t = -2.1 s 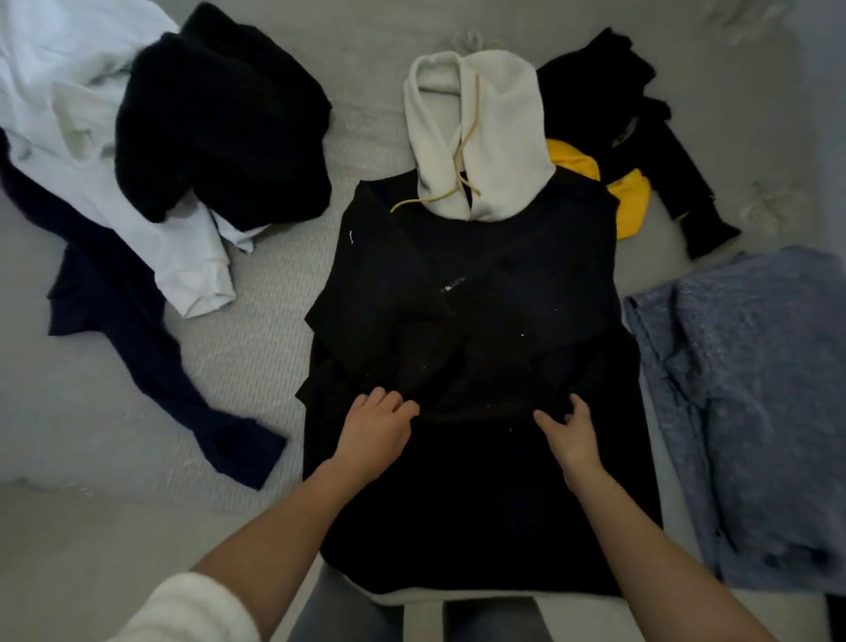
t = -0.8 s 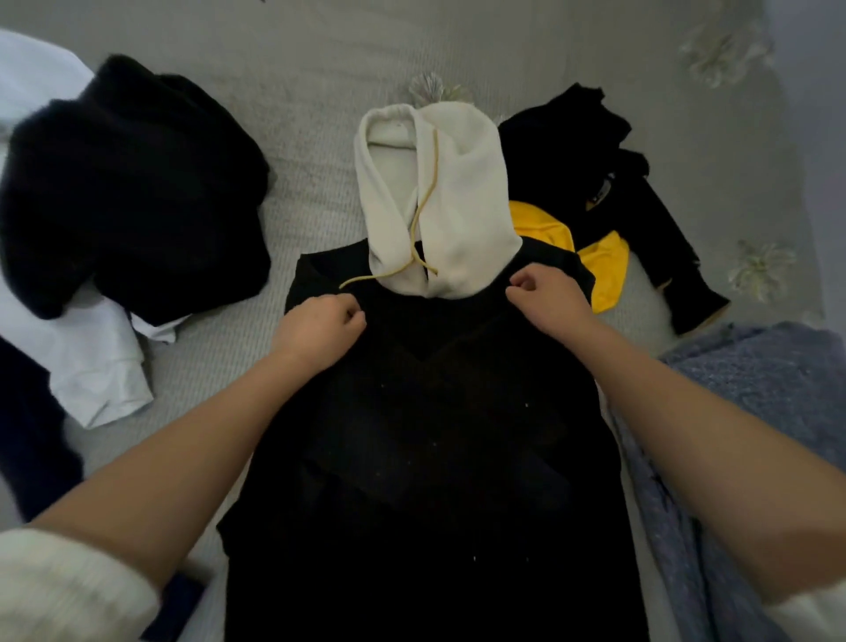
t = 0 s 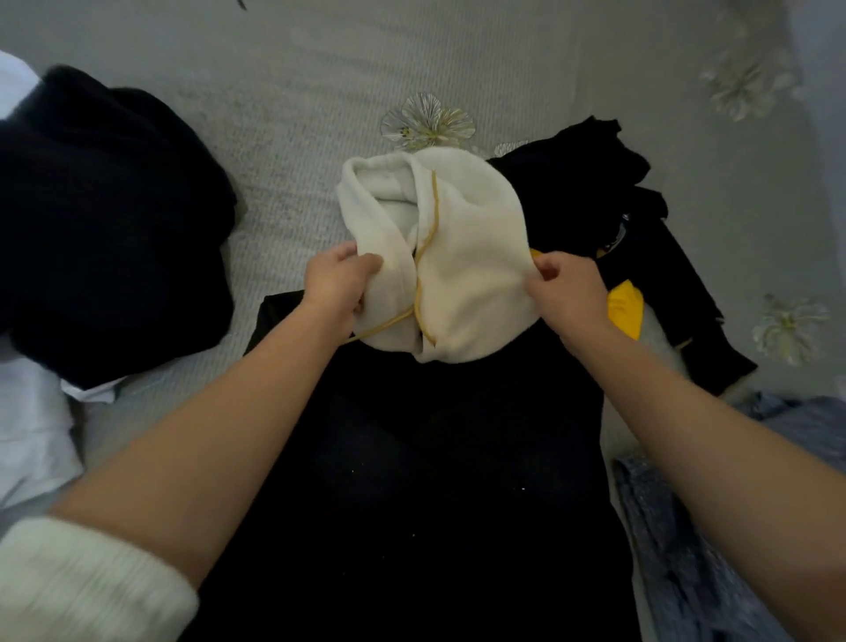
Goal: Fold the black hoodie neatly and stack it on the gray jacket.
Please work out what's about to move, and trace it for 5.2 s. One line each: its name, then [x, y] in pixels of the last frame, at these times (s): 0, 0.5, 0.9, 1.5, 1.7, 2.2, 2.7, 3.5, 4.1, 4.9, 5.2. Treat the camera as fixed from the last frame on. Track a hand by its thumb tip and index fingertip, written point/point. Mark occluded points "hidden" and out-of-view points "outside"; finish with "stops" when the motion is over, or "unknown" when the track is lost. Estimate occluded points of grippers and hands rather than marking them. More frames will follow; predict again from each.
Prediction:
black hoodie with cream hood: [423, 470] [421, 502] [415, 493] [419, 554] [418, 550] [420, 566] [419, 534] [412, 465] [401, 529] [402, 535] [401, 548]
left hand: [377, 253]/[381, 251] [374, 494]/[386, 474] [352, 484]/[360, 453] [336, 606]/[324, 612] [344, 619]/[340, 631] [358, 412]/[334, 356] [343, 391]/[320, 337] [238, 343]/[186, 330] outside outside/[320, 571] outside/[263, 594]
right hand: [530, 279]/[524, 269] [468, 294]/[509, 252] [493, 274]/[501, 261] outside/[508, 629] outside [491, 396]/[505, 325] [527, 381]/[528, 323] [649, 351]/[677, 331] outside [473, 630]/[499, 547] outside/[575, 569]

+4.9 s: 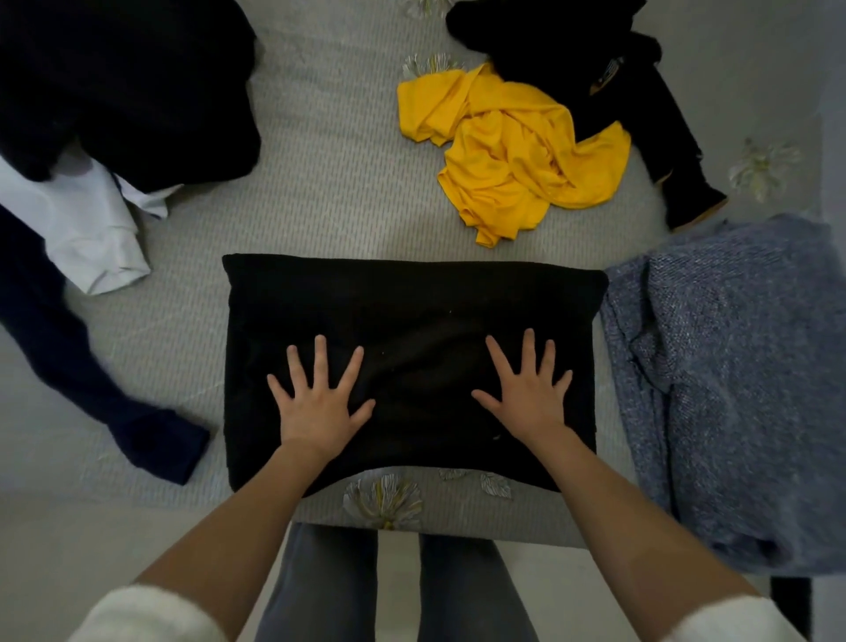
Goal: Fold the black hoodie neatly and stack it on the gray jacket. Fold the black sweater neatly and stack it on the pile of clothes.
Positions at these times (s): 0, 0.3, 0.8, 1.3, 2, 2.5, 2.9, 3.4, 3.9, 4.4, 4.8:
black hoodie with cream hood: [412, 367] [412, 369] [409, 373] [450, 381] [816, 360] [772, 399] [731, 292] stops
black crew-neck sweater: [132, 82] [132, 82] [132, 82] [132, 82] [132, 82] [132, 82] [132, 82] [132, 82] [132, 82] [132, 82] [153, 76]
left hand: [375, 393]/[351, 337] [336, 374]/[308, 350] [302, 378]/[258, 329] [312, 342]/[299, 304] outside [760, 264]/[733, 228] [485, 169]/[441, 152] outside outside outside outside
right hand: [472, 387]/[494, 330] [515, 374]/[554, 333] [528, 394]/[557, 353] [630, 398]/[647, 363] outside outside outside [507, 190]/[527, 83] [237, 241]/[274, 176] [73, 143]/[112, 76] [101, 87]/[130, 17]

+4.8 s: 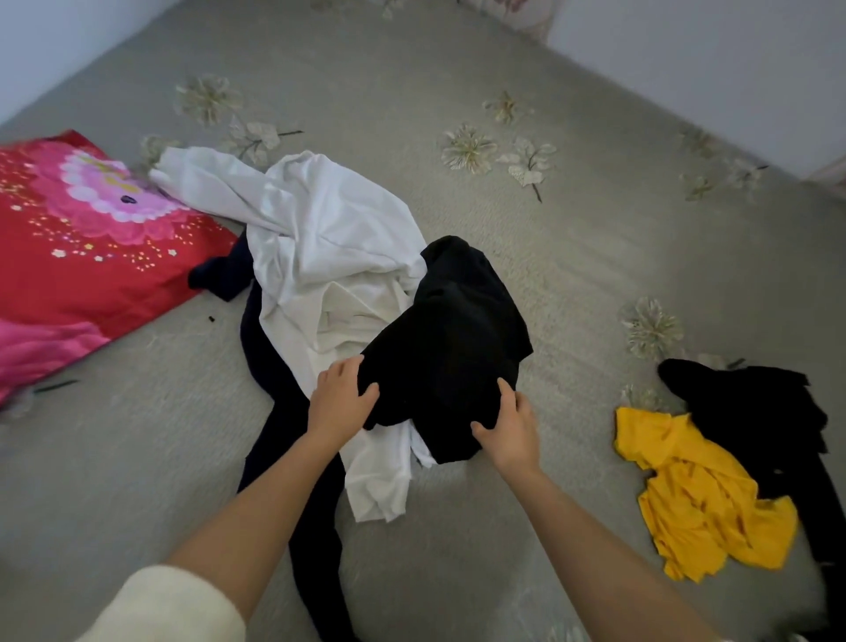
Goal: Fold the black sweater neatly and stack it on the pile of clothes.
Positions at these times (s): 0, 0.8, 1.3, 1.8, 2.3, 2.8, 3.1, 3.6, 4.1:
black crew-neck sweater: [449, 351] [467, 374] [480, 413] outside outside outside outside [576, 606] [558, 578]
left hand: [375, 380]/[360, 353] [460, 482]/[458, 440] [508, 563]/[508, 527] outside/[715, 563] outside unknown
right hand: [472, 418]/[503, 375] [511, 450]/[511, 437] [541, 494]/[540, 509] unknown

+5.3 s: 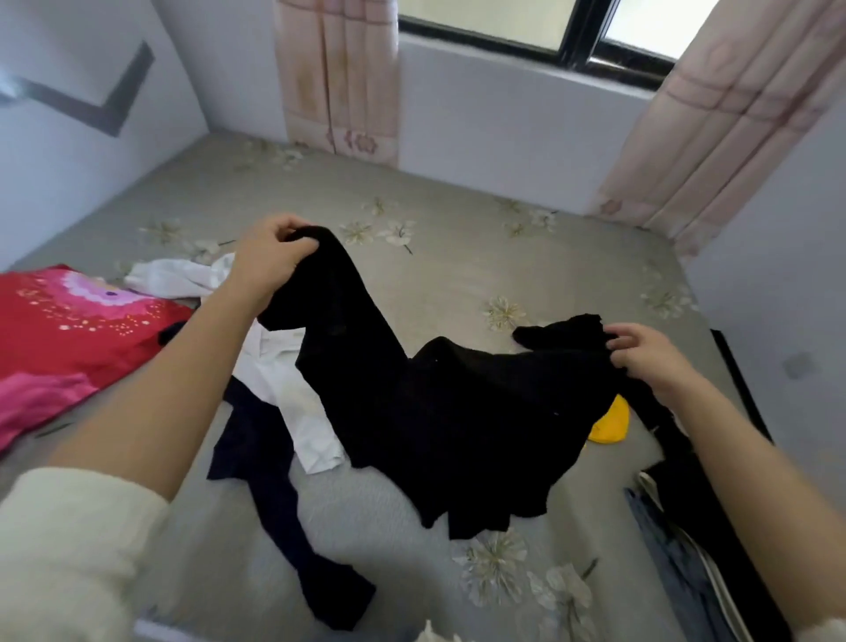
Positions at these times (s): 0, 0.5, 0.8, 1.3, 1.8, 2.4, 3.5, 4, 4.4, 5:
black crew-neck sweater: [449, 417] [453, 402] [465, 398] [473, 330] [415, 438] [440, 397] [560, 379] [518, 374] [476, 417] [461, 410]
left hand: [316, 241]/[318, 230] [438, 187]/[459, 176] [387, 245]/[375, 241] [423, 326]/[421, 323] [460, 294]/[473, 291] [440, 335]/[456, 308] [368, 381]/[393, 329] [273, 218]/[278, 228] [376, 242]/[371, 244] [420, 325]/[408, 307]
right hand: [612, 361]/[597, 334] [468, 277]/[465, 273] [507, 189]/[520, 186] [754, 47]/[784, 70] [473, 335]/[467, 317] [520, 200]/[525, 202] outside outside [761, 325]/[760, 327] [570, 375]/[590, 351]

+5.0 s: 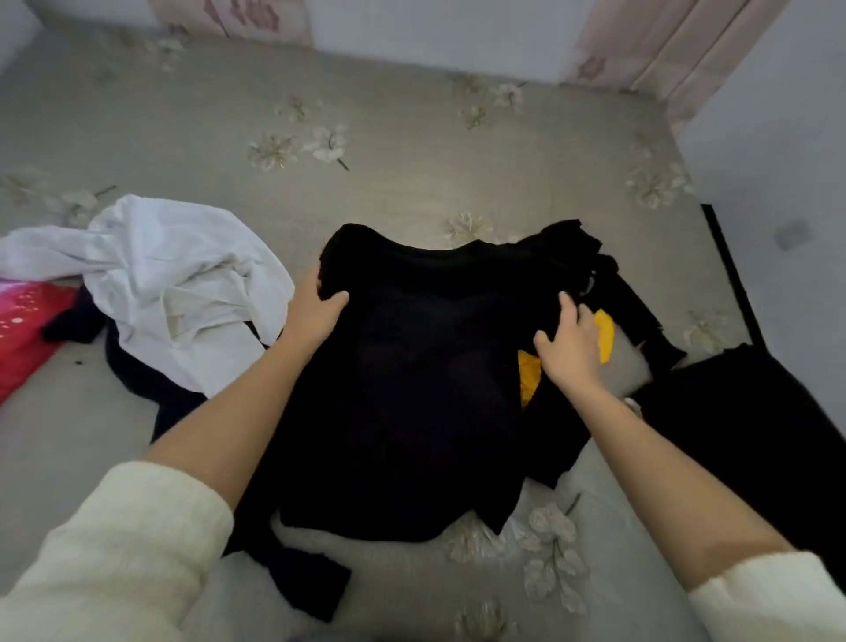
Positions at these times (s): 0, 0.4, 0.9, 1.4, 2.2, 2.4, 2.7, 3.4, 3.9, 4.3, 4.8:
black crew-neck sweater: [416, 384] [411, 393] [415, 394] [404, 421] [419, 434] [425, 436] [418, 433] [420, 438] [397, 425] [404, 431] [404, 434]
left hand: [345, 295]/[329, 269] [312, 512]/[285, 502] [307, 496]/[316, 503] [285, 573]/[266, 561] [453, 455]/[442, 441] [469, 458]/[460, 446] [461, 471]/[450, 459] [442, 471]/[434, 464] [323, 437]/[351, 443] [335, 454]/[335, 447] [299, 463]/[292, 455]
right hand: [541, 330]/[565, 294] [491, 497]/[509, 486] [531, 503]/[528, 506] [554, 558]/[565, 552] [742, 420]/[740, 406] [807, 436]/[811, 420] [755, 455]/[776, 453] [767, 387]/[773, 386] [414, 450]/[409, 436] [503, 443]/[504, 430] [496, 413]/[520, 388]

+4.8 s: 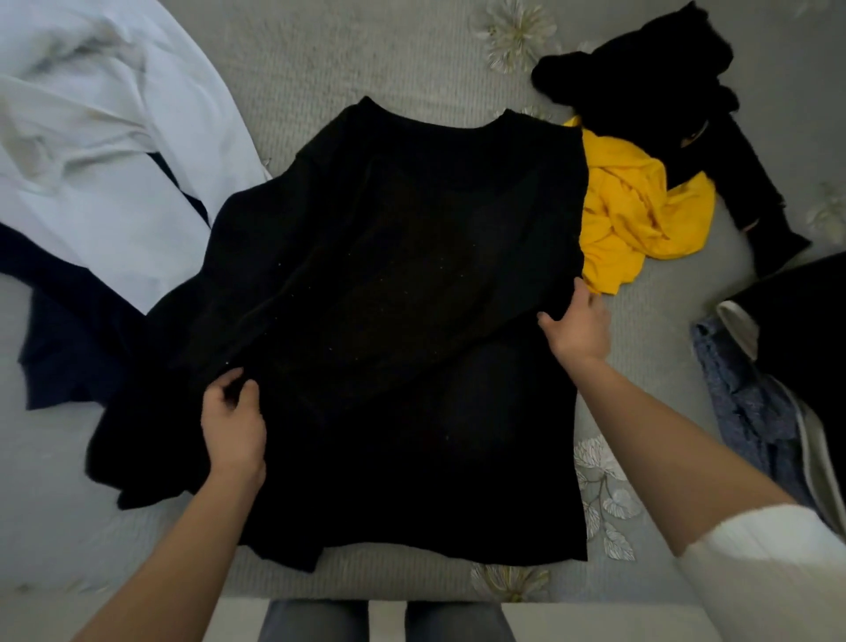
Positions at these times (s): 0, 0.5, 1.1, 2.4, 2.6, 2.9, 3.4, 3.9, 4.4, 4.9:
black crew-neck sweater: [403, 331] [418, 342] [436, 337] [442, 334] [430, 333] [429, 334] [424, 352] [415, 355] [409, 365] [405, 353]
left hand: [253, 376]/[244, 363] [287, 402]/[261, 381] [147, 447]/[173, 470] [302, 382]/[293, 328] [268, 349]/[242, 316] [233, 356]/[234, 361] [265, 274]/[268, 268] [278, 196]/[262, 214] [300, 182]/[284, 183] [290, 105]/[294, 111]
right hand: [543, 311]/[581, 278] [630, 289]/[634, 254] [427, 359]/[427, 330] [581, 409]/[574, 409] [536, 341]/[569, 333] [535, 343]/[530, 346] [558, 370]/[564, 375] [567, 391]/[572, 401] [553, 225]/[577, 213] [565, 180]/[586, 164]

